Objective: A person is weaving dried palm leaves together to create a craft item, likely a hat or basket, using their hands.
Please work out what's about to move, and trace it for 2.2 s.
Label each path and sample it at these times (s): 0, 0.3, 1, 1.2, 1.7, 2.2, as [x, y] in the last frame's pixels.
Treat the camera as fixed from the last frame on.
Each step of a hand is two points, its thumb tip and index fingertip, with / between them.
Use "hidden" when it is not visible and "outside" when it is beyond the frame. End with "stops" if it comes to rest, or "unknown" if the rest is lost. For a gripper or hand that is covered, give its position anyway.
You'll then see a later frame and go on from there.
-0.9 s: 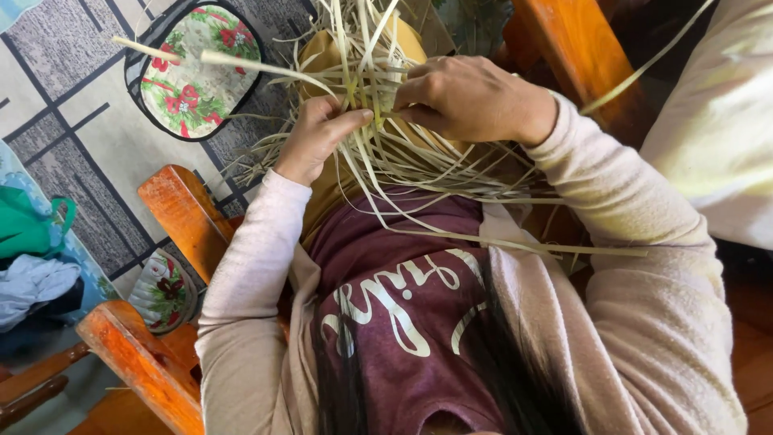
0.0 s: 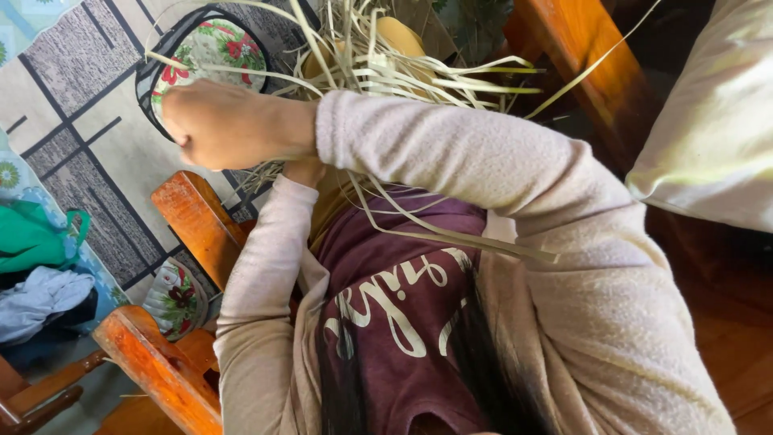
woven palm leaf piece with loose strands: [368, 82] [364, 120] [328, 120] [331, 114] [334, 137] [338, 137]
left hand: [373, 115]/[359, 100] [363, 107]/[350, 79] [286, 127]/[286, 130] [306, 114]/[300, 125] [319, 147]/[322, 146] [328, 144]/[328, 141]
right hand: [196, 142]/[202, 141] [144, 120]/[200, 140] [362, 99]/[336, 99] [372, 105]/[338, 104] [357, 136]/[336, 113] [301, 131]/[320, 119]

